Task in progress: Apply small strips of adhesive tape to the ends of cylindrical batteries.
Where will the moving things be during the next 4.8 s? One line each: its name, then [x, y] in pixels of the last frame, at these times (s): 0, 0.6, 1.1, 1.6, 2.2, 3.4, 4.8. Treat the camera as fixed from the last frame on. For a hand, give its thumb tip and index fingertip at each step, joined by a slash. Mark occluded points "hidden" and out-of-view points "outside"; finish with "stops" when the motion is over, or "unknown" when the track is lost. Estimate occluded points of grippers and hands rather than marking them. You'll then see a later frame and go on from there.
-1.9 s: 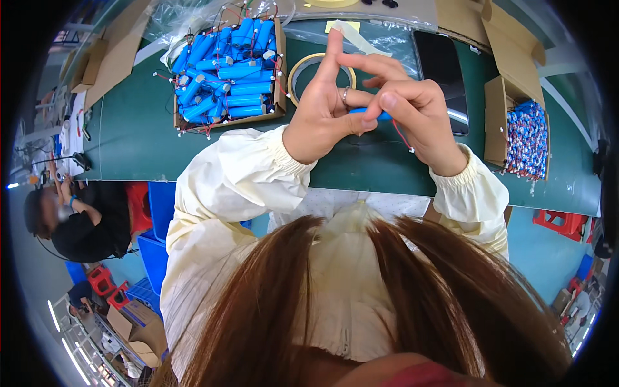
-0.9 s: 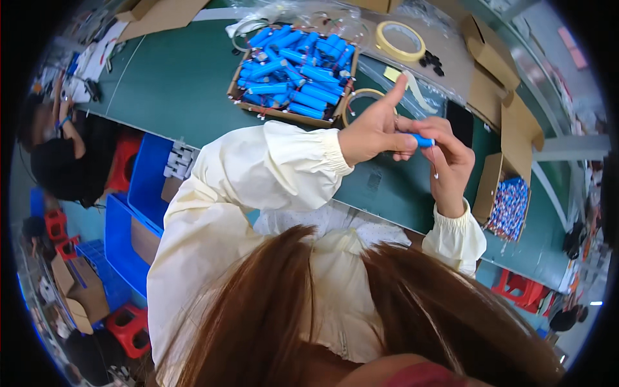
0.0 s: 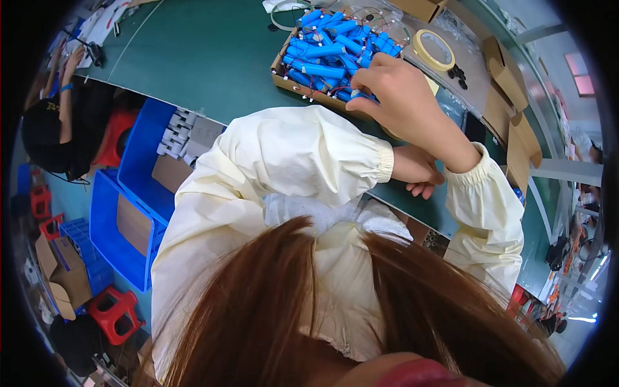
left hand: [437, 182]/[433, 185] [438, 190]/[421, 200] [437, 189]/[419, 200] [431, 193]/[416, 204] [427, 190]/[417, 201] [431, 193]/[421, 198] [436, 153]/[441, 144]
right hand: [358, 103]/[362, 88] [363, 112]/[367, 95] [360, 95]/[368, 82] [358, 104]/[363, 89] [362, 102]/[375, 90] [404, 121]/[409, 104] [439, 155]/[440, 151]

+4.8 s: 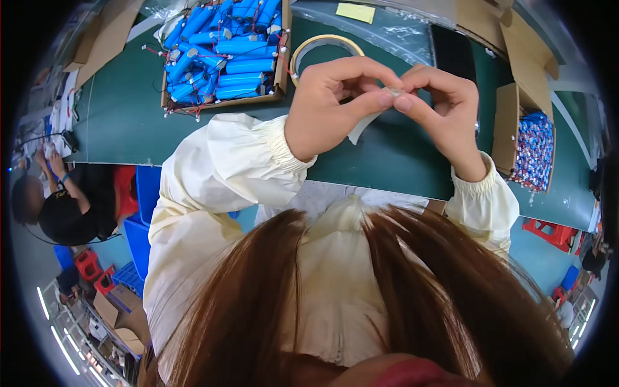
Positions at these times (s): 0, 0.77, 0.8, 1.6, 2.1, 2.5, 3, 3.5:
long strip of masking tape: [368, 118] [377, 108] [378, 108] [365, 116] [355, 114] [379, 118] [408, 120] [403, 127]
small piece of masking tape: hidden hidden hidden hidden hidden [508, 33] [578, 133] hidden
left hand: [390, 100]/[394, 84] [384, 104]/[400, 58] [384, 102]/[397, 53] [388, 97]/[388, 88] [379, 95]/[377, 92] [374, 106]/[381, 81] [387, 129]/[400, 89] [390, 126]/[401, 100]
right hand: [396, 102]/[398, 94] [409, 85]/[404, 77] [415, 80]/[409, 71] [399, 88]/[399, 90] [464, 72]/[450, 78] [497, 62]/[494, 40] [558, 141]/[579, 136] [527, 137]/[543, 113]

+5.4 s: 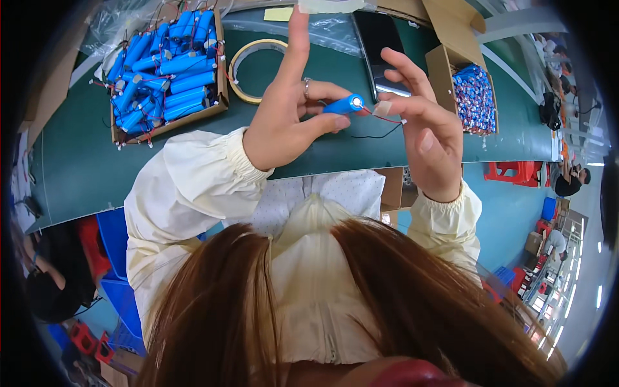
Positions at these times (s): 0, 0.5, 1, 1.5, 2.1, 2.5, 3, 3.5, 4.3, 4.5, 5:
long strip of masking tape: [330, 5] [334, 8] [338, 12] [337, 14] [349, 12] [355, 11] [348, 14] [351, 18] [350, 14] stops
small piece of masking tape: [383, 108] [363, 105] [364, 109] [369, 114] [365, 108] [367, 109] [369, 114] [364, 119] [368, 113] [365, 109] [363, 113]
left hand: [335, 124]/[280, 36] [342, 113]/[284, 24] [344, 118]/[288, 27] [340, 116]/[282, 56] [341, 106]/[284, 33] [334, 122]/[291, 26] [338, 127]/[296, 28] [341, 106]/[305, 43] [346, 117]/[287, 16] [338, 121]/[270, 50] [325, 144]/[311, 38]
right hand: [422, 141]/[385, 109] [407, 138]/[360, 110] [377, 132]/[363, 111] [380, 137]/[365, 114] [379, 132]/[364, 108] [373, 126]/[368, 104] [380, 138]/[369, 114] [361, 125]/[363, 113] [358, 120]/[376, 90] [373, 133]/[396, 100] [364, 118]/[349, 97]

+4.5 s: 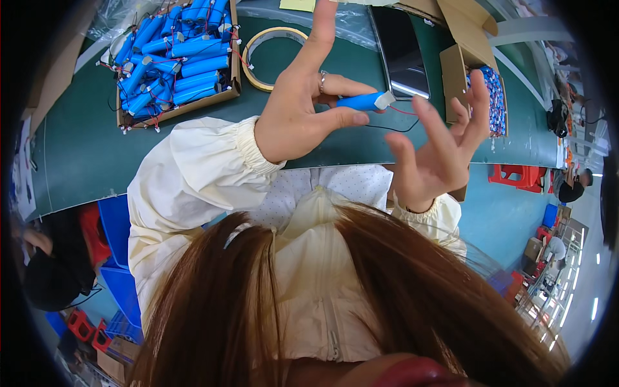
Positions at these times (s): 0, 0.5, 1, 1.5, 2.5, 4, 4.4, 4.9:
blue cylindrical battery with wires: [363, 103] [360, 107] [358, 105] [351, 92] [349, 63] [185, 18] hidden hidden
long strip of masking tape: [366, 2] [368, 3] outside outside outside hidden hidden [337, 90]
small piece of masking tape: [384, 101] [380, 105] [378, 107] [368, 88] hidden hidden hidden hidden
left hand: [353, 112]/[293, 31] [339, 134]/[331, 26] [354, 106]/[293, 36] [347, 103]/[313, 7] [352, 80]/outside [352, 94]/[358, 93] [361, 93]/[361, 85] [349, 80]/[349, 61]
right hand: [390, 126]/[414, 93] [381, 110]/[366, 88] [374, 114]/[386, 90] [356, 99]/[354, 78] [361, 66]/[361, 28] [170, 35]/[159, 28] [202, 20]/[177, 14] [369, 49]/[361, 47]

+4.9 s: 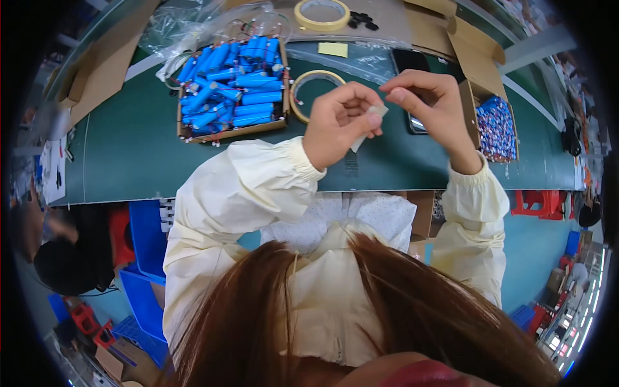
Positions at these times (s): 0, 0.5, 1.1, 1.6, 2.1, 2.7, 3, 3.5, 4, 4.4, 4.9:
blue cylindrical battery with wires: hidden hidden hidden hidden hidden hidden hidden hidden [486, 107] [490, 103] [510, 96]
long strip of masking tape: [368, 127] [367, 115] [370, 114] [364, 124] [355, 137] [348, 126] [358, 141] [384, 114] [393, 107] [396, 108] [392, 85]
left hand: [378, 119]/[378, 103] [372, 120]/[372, 104] [377, 120]/[376, 94] [374, 117]/[372, 115] [376, 116]/[374, 119] [358, 105]/[359, 107] [369, 123]/[369, 119] [366, 132]/[373, 97] [371, 133]/[380, 89] [373, 135]/[384, 90] [379, 129]/[371, 75]
right hand: [393, 93]/[387, 90] [376, 111]/[382, 109] [386, 114]/[390, 111] [385, 114]/[387, 109] [382, 114]/[385, 110] [432, 89]/[425, 91] [444, 84]/[440, 72] [500, 113]/[516, 104] [496, 102]/[510, 85] [511, 98]/[517, 86] [539, 91]/[550, 80]

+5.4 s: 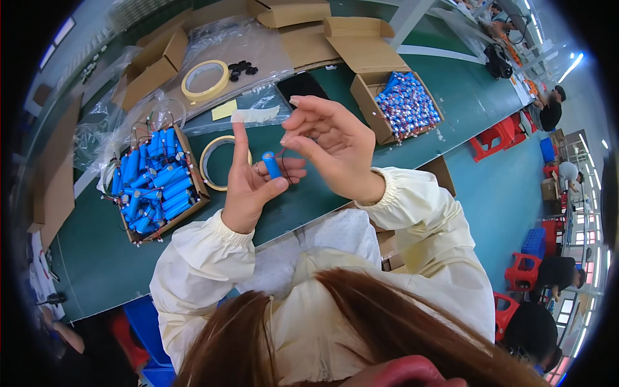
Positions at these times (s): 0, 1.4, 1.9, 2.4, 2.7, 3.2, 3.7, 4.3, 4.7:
blue cylindrical battery with wires: [273, 167] [255, 159] [252, 159] [255, 160] [247, 160] [251, 159] [254, 164] [261, 159] [274, 147]
long strip of masking tape: [255, 115] [203, 119] [214, 114] [223, 112] [219, 114] [217, 115] [229, 115] [238, 111] [238, 109]
small piece of masking tape: [294, 101] [260, 146] [260, 149] [265, 149] [257, 148] [261, 149] [264, 151] hidden hidden
left hand: [285, 176]/[237, 123] [266, 170]/[207, 137] [264, 165]/[192, 142] [263, 166]/[198, 130] [258, 163]/[191, 143] [256, 168]/[202, 128] [260, 170]/[206, 131] [264, 167]/[218, 123] [282, 158]/[221, 116]
right hand: [292, 142]/[294, 98] [298, 128]/[259, 145] [280, 145]/[261, 147] [270, 154]/[262, 144] [268, 148]/[261, 139] [257, 167]/[251, 133] [261, 160]/[253, 151] [261, 160]/[253, 142] [282, 138]/[275, 129]

